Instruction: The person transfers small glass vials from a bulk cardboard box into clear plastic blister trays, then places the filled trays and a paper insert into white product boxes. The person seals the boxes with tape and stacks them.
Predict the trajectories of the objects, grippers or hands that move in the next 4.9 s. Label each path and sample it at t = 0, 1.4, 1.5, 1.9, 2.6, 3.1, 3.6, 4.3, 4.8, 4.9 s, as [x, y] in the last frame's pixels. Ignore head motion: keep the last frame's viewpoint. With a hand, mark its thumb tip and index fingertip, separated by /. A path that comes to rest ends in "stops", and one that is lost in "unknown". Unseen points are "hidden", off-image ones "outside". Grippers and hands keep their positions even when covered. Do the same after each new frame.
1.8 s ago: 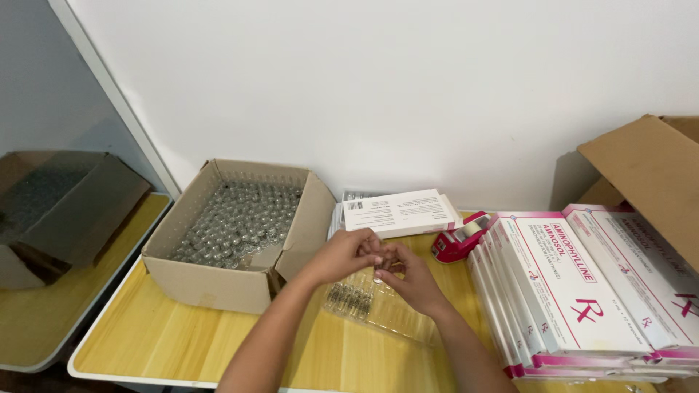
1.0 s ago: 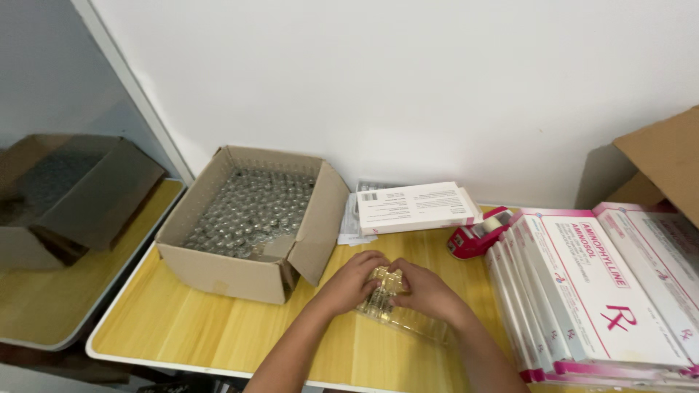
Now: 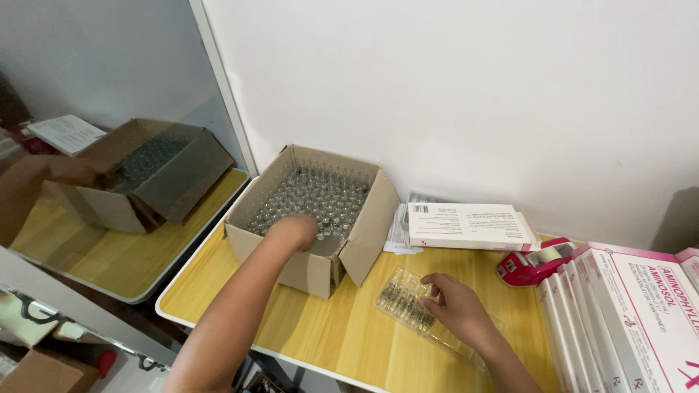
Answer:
small glass vial: [320, 233] [449, 295] [446, 298] [438, 321] [433, 323] [433, 323] [433, 323] [433, 323] hidden hidden
small glass vial: hidden hidden hidden hidden hidden hidden hidden [401, 231] [444, 307] [444, 315]
left hand: [299, 241]/[304, 237] [436, 254]/[433, 255] [432, 260]/[430, 261] [436, 264]/[432, 261] [387, 240]/[382, 232] [324, 261]/[327, 254] [340, 263]/[337, 255] [349, 233]/[341, 229] [443, 321]/[435, 282] [452, 337]/[434, 286]
right hand: [421, 302]/[425, 284] [449, 302]/[449, 281] [449, 310]/[447, 288] [441, 311]/[445, 307] [433, 289]/[431, 279] [356, 241]/[355, 238] [340, 225]/[342, 226] [423, 225]/[422, 218] [455, 297]/[449, 295] [452, 303]/[447, 300]

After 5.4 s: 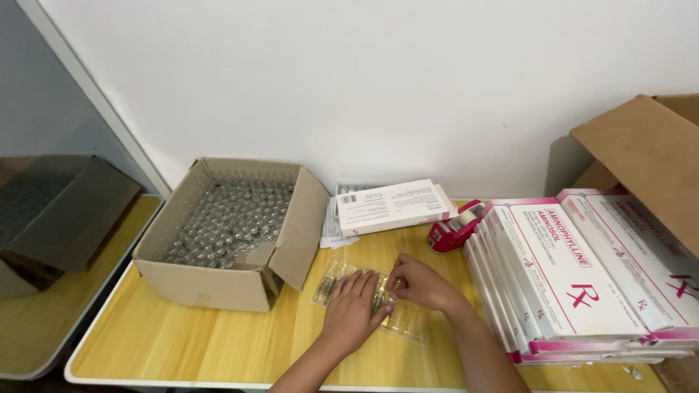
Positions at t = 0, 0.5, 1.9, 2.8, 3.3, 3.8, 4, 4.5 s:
clear plastic blister tray: [374, 302] [374, 302] [374, 302] [373, 305] [358, 288] stops
small glass vial: hidden hidden hidden [389, 281] [380, 292] stops
left hand: [391, 308]/[374, 275] [229, 261]/[234, 256] [211, 255]/[209, 247] [380, 276]/[374, 248] [357, 267]/[353, 253] [352, 262]/[352, 247] [286, 247]/[294, 231] [228, 265]/[228, 253]
right hand: [395, 296]/[394, 289] [383, 281]/[383, 268] [381, 282]/[382, 270] [385, 277]/[385, 253] [378, 286]/[377, 263] [382, 282]/[383, 265] [395, 254]/[399, 243] [382, 267]/[386, 259]

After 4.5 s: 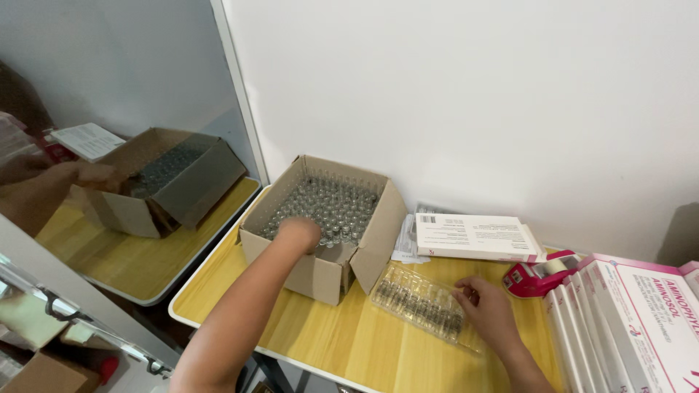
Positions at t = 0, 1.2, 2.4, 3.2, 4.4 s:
small glass vial: hidden [450, 286] [471, 333] stops
left hand: [307, 251]/[308, 240] [449, 274]/[451, 273] [390, 252]/[385, 242] [343, 264]/[333, 263] [452, 298]/[445, 276]
right hand: [454, 293]/[459, 287] [452, 291]/[446, 282] [461, 296]/[465, 279] [370, 225]/[373, 224] [478, 306]/[482, 304]

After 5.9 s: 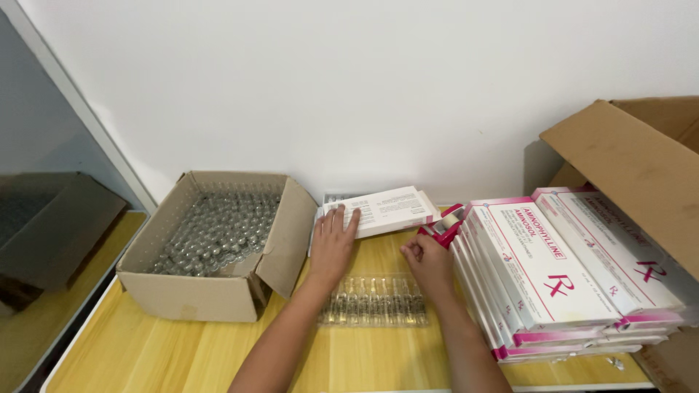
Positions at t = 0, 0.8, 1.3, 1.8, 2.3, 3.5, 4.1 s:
folded paper insert: hidden [328, 245] [329, 241] [321, 246] [310, 234] [362, 254] [367, 253]
left hand: [349, 244]/[353, 214] [323, 233]/[314, 234] [326, 250]/[324, 246] [308, 251]/[303, 249] [315, 255]/[312, 259] [341, 245]/[349, 254] [359, 260]/[361, 259]
right hand: [403, 249]/[410, 248] [376, 270]/[375, 262] [377, 270]/[376, 263] [374, 272]/[373, 265] [373, 272]/[373, 266] [356, 280]/[364, 249] [357, 280]/[362, 249]

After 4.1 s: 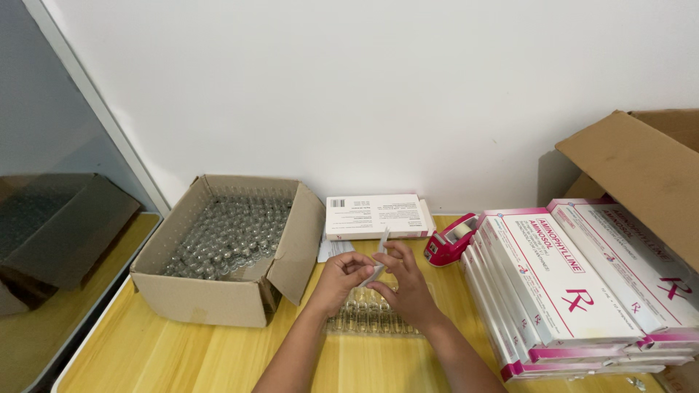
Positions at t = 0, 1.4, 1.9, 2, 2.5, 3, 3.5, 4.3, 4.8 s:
clear plastic blister tray: [378, 310] [378, 310] [378, 310] [378, 310] [378, 310] [381, 309] [380, 311] [395, 295] [399, 295]
white product box: [376, 216] [376, 216] [376, 216] [376, 216] [376, 216] [378, 215] [376, 217] [287, 358] [287, 360]
folded paper insert: [378, 260] [385, 245] [388, 255] [382, 249] [374, 305] [367, 303] [364, 303] [383, 284] [385, 284]
left hand: [370, 266]/[371, 266] [363, 261]/[361, 263] [366, 255]/[362, 249] [375, 263]/[358, 241] [331, 235]/[329, 235] [382, 247]/[366, 206] [380, 246]/[388, 194] outside/[306, 320] outside/[360, 361]
right hand: [367, 287]/[374, 256] [391, 263]/[388, 258] [400, 259]/[394, 253] [405, 253]/[396, 253] [387, 291]/[383, 286] [372, 344]/[361, 300] [378, 347]/[358, 301] [392, 323]/[377, 280] [394, 325]/[379, 282]

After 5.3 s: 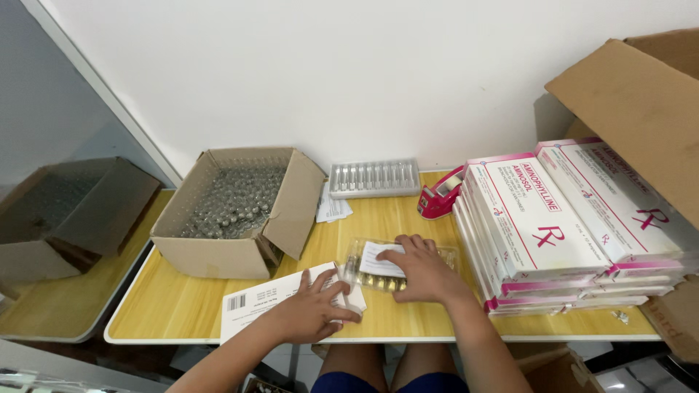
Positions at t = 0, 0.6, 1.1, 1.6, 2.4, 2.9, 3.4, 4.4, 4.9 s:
clear plastic blister tray: [400, 267] [401, 289] [395, 293] [393, 293] [366, 294] [380, 285] hidden hidden hidden
white product box: [288, 308] [284, 300] [282, 304] [282, 304] [282, 308] [301, 302] [318, 275] [355, 224] [353, 224]
folded paper insert: [386, 260] [390, 283] [385, 286] [384, 287] [360, 287] [378, 276] hidden hidden hidden
left hand: [339, 330]/[357, 322] [341, 325]/[336, 315] [347, 307]/[346, 282] [338, 296]/[333, 263] [325, 336]/[341, 264] [351, 326]/[357, 257] [372, 286]/[357, 209] [393, 214]/[326, 179] [396, 212]/[331, 184]
right hand: [399, 298]/[379, 259] [409, 321]/[384, 281] [405, 327]/[377, 287] [402, 327]/[377, 288] [384, 323]/[347, 289] [393, 278]/[405, 250] [386, 248]/[386, 229] [376, 200]/[351, 183] [376, 208]/[349, 191]

